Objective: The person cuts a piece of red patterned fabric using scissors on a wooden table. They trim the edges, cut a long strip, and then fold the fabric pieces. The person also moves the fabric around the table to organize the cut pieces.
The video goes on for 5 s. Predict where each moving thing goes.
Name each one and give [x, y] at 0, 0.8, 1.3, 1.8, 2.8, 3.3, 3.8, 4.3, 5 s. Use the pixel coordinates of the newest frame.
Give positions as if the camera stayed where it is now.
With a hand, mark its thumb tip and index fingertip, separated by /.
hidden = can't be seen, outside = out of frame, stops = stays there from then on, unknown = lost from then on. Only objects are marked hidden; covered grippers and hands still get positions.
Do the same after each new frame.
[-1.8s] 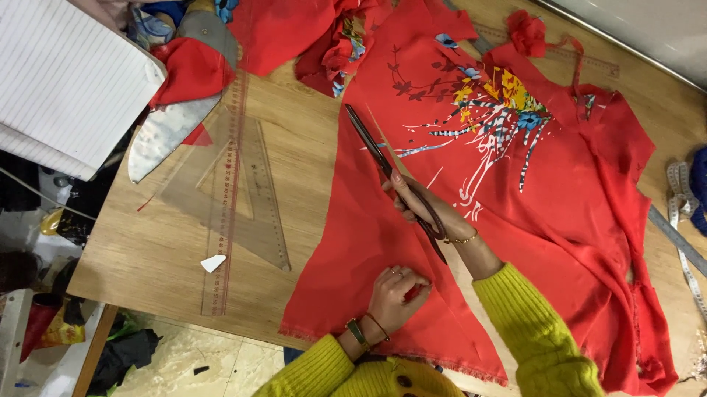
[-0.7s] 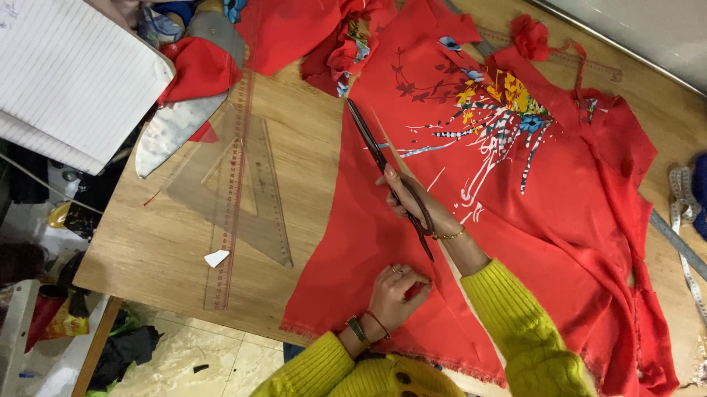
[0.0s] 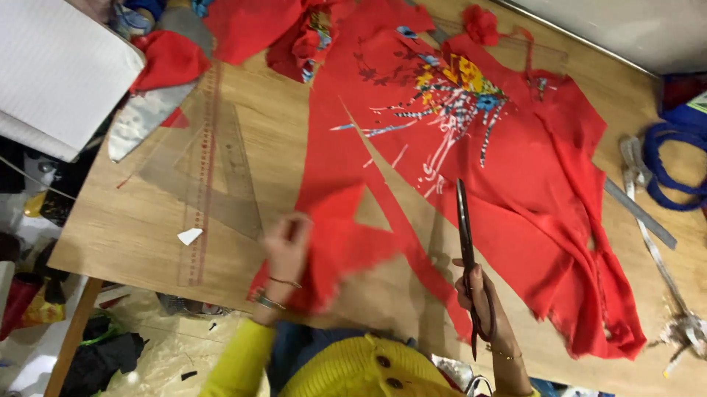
large dark tailor scissors: [467, 259] [507, 311] [500, 311] [435, 263] [427, 249] stops
triangular plain red fabric piece: [326, 243] [193, 173] stops
long red fabric strip: [407, 243] [397, 218] [382, 230] [306, 231] [303, 225] [302, 253] [368, 260] [369, 250] [350, 268]
left hand: [301, 220]/[302, 218] [416, 257]/[400, 213] [374, 234]/[370, 236] [294, 259]/[292, 256] [359, 240]/[358, 241] [413, 283]/[413, 278] [321, 273]/[309, 287] [297, 246]/[296, 244] [309, 257]/[317, 244]
right hand: [474, 266]/[451, 263] [514, 324]/[488, 308] [492, 324]/[489, 309] [433, 294]/[444, 263] [433, 282]/[441, 251] [418, 289]/[416, 276] [552, 238]/[549, 247] [508, 226]/[523, 218] [368, 256]/[355, 231]

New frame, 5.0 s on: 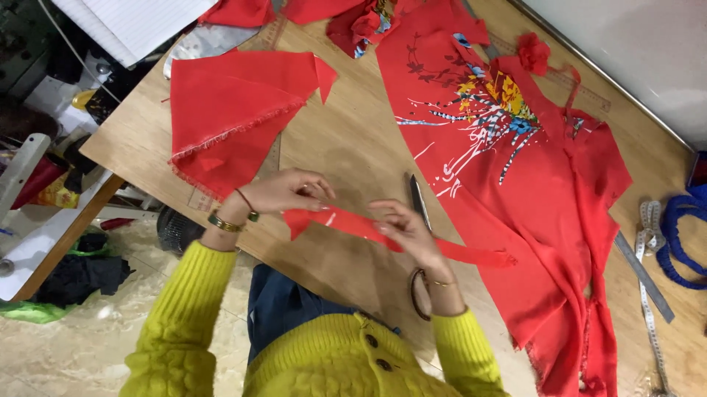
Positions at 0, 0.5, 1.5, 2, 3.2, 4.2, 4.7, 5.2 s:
long red fabric strip: [359, 226] [379, 217] [398, 216] [399, 215] [337, 192] [386, 218] [386, 235] [376, 213]
left hand: [322, 208]/[332, 200] [290, 188]/[302, 175] [263, 168]/[270, 160] [267, 158]/[270, 147] [182, 106]/[178, 101] [396, 237]/[402, 233] [367, 252]/[369, 239] [303, 188]/[306, 184]
right hand: [377, 225]/[371, 200] [484, 235]/[482, 216] [559, 259]/[563, 247] [569, 267]/[573, 256] [512, 278]/[514, 267] [400, 254]/[400, 244] [424, 238]/[428, 232] [463, 235]/[467, 222]

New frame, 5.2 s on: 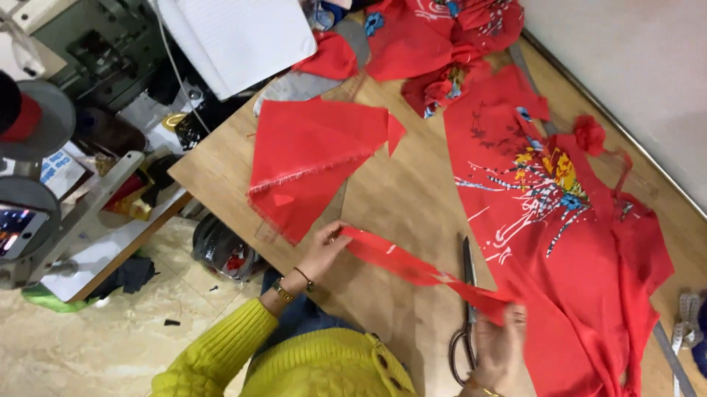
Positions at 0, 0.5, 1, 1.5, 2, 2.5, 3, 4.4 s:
long red fabric strip: [418, 270] [387, 276] [418, 116] [412, 54] stops
red fabric scrap with blue flowers: [431, 93] [431, 93] [431, 93] [436, 93] [417, 174] [401, 235] [425, 218] [227, 264]
left hand: [353, 235]/[353, 231] [393, 266]/[406, 262] [426, 109]/[424, 110] [428, 127]/[433, 98] [396, 241]/[415, 221] [377, 304]/[383, 277] [401, 215]/[441, 179] [222, 262]/[218, 256]
right hand: [504, 309]/[508, 295] [402, 278]/[403, 262] [415, 295]/[416, 281] [417, 300]/[419, 285] [421, 302]/[421, 288] [420, 321]/[421, 306] [427, 347]/[430, 332] [380, 339]/[377, 321]

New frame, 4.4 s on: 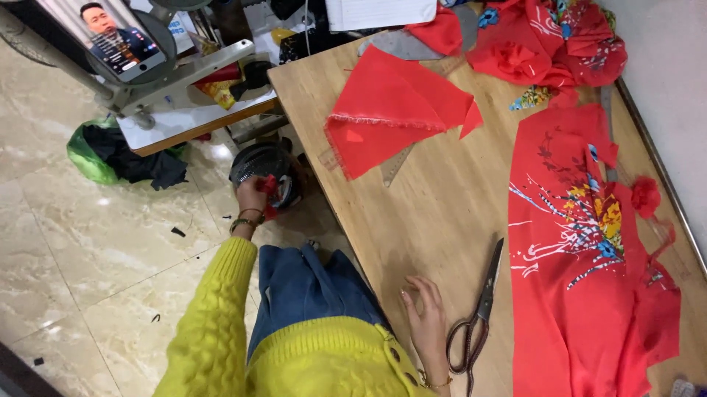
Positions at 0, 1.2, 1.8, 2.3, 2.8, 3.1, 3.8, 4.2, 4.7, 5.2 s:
large dark tailor scissors: [483, 311] [483, 311] [483, 311] [483, 311] [474, 297] [471, 289] [448, 213] [450, 207] stops
large red floral fabric: [580, 259] [580, 259] [580, 259] [580, 259] [580, 259] [586, 291] [545, 259] [532, 250] [551, 261] [543, 252]
triangular plain red fabric piece: [392, 110] [388, 109] [458, 244] [511, 297] outside outside [444, 330] [437, 315] [466, 320] [477, 333]
left hand: [268, 185]/[267, 178] [343, 114]/[333, 100] [473, 309]/[467, 305] [445, 333]/[471, 298] [475, 359]/[493, 335] [475, 344]/[485, 322] [472, 295]/[487, 265] [471, 313]/[492, 286] [516, 336]/[557, 310] [490, 269]/[490, 267]
right hand: [405, 293]/[406, 279] [443, 321]/[446, 309] [448, 303]/[486, 281] [534, 339]/[539, 328] outside outside [480, 330]/[491, 315] [580, 330]/[606, 336] [559, 356]/[556, 351] [519, 375]/[519, 363]

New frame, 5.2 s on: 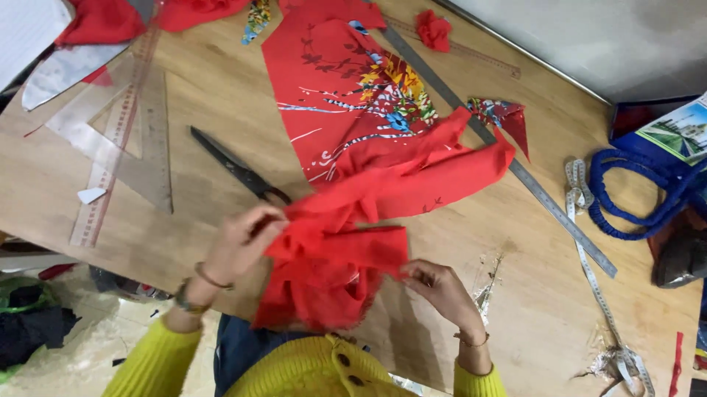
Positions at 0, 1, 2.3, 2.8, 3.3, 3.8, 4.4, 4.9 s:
large dark tailor scissors: [254, 182] [254, 182] [255, 188] [276, 247] [321, 257] [249, 281] [254, 276] [278, 267]
large red floral fabric: [370, 154] [354, 156] [351, 147] [347, 141] [332, 146] [319, 153] [332, 148] [349, 130]
triangular plain red fabric piece: [315, 292] [289, 305] [331, 271] stops
tapered red fabric offcut: hidden hidden [178, 178] [171, 182] [167, 188] [166, 203] [178, 199] [199, 193]
left hand: [286, 227]/[290, 222] [184, 245]/[181, 243] [132, 176]/[139, 154] [120, 174]/[138, 158] [135, 199]/[128, 183] [126, 236]/[131, 213] [166, 221]/[170, 205] [227, 182]/[232, 180]
right hand: [401, 284]/[397, 273] [324, 311]/[324, 293] [303, 238]/[298, 215] [316, 276]/[328, 251] [326, 300]/[332, 261] [286, 281]/[266, 273] [285, 276]/[266, 266] [312, 267]/[292, 258]

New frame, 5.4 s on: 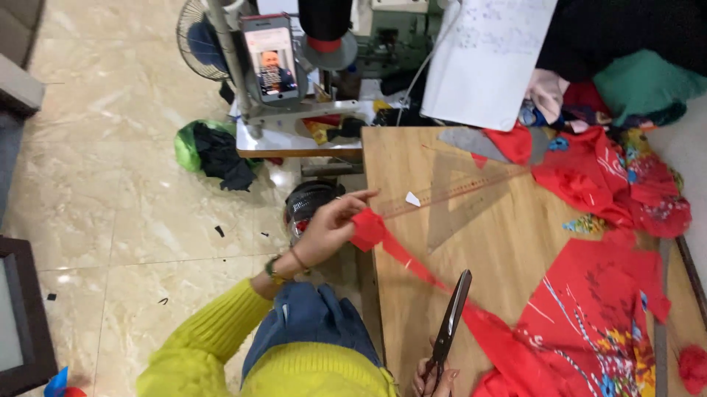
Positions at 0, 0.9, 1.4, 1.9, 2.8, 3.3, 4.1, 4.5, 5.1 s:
large dark tailor scissors: [442, 344] [440, 360] [445, 381] [439, 361] outside outside outside outside outside
large red floral fabric: [580, 336] [594, 372] [595, 375] [595, 375] outside [587, 382] [568, 320] stops
triangular plain red fabric piece: outside outside outside outside outside outside [496, 307] [482, 299] [475, 289]
tapered red fabric offcut: [378, 234] [383, 255] [376, 244] [329, 216] hidden hidden hidden hidden hidden
left hand: [361, 222]/[368, 220] [392, 268]/[399, 258] [368, 244]/[378, 236] [325, 201]/[331, 193] outside [475, 391]/[509, 388] outside/[535, 386] outside/[534, 390] outside/[537, 392]
right hand: [458, 369]/[434, 338] [445, 373]/[428, 352] outside/[439, 370] [446, 379]/[430, 353] outside outside outside outside outside

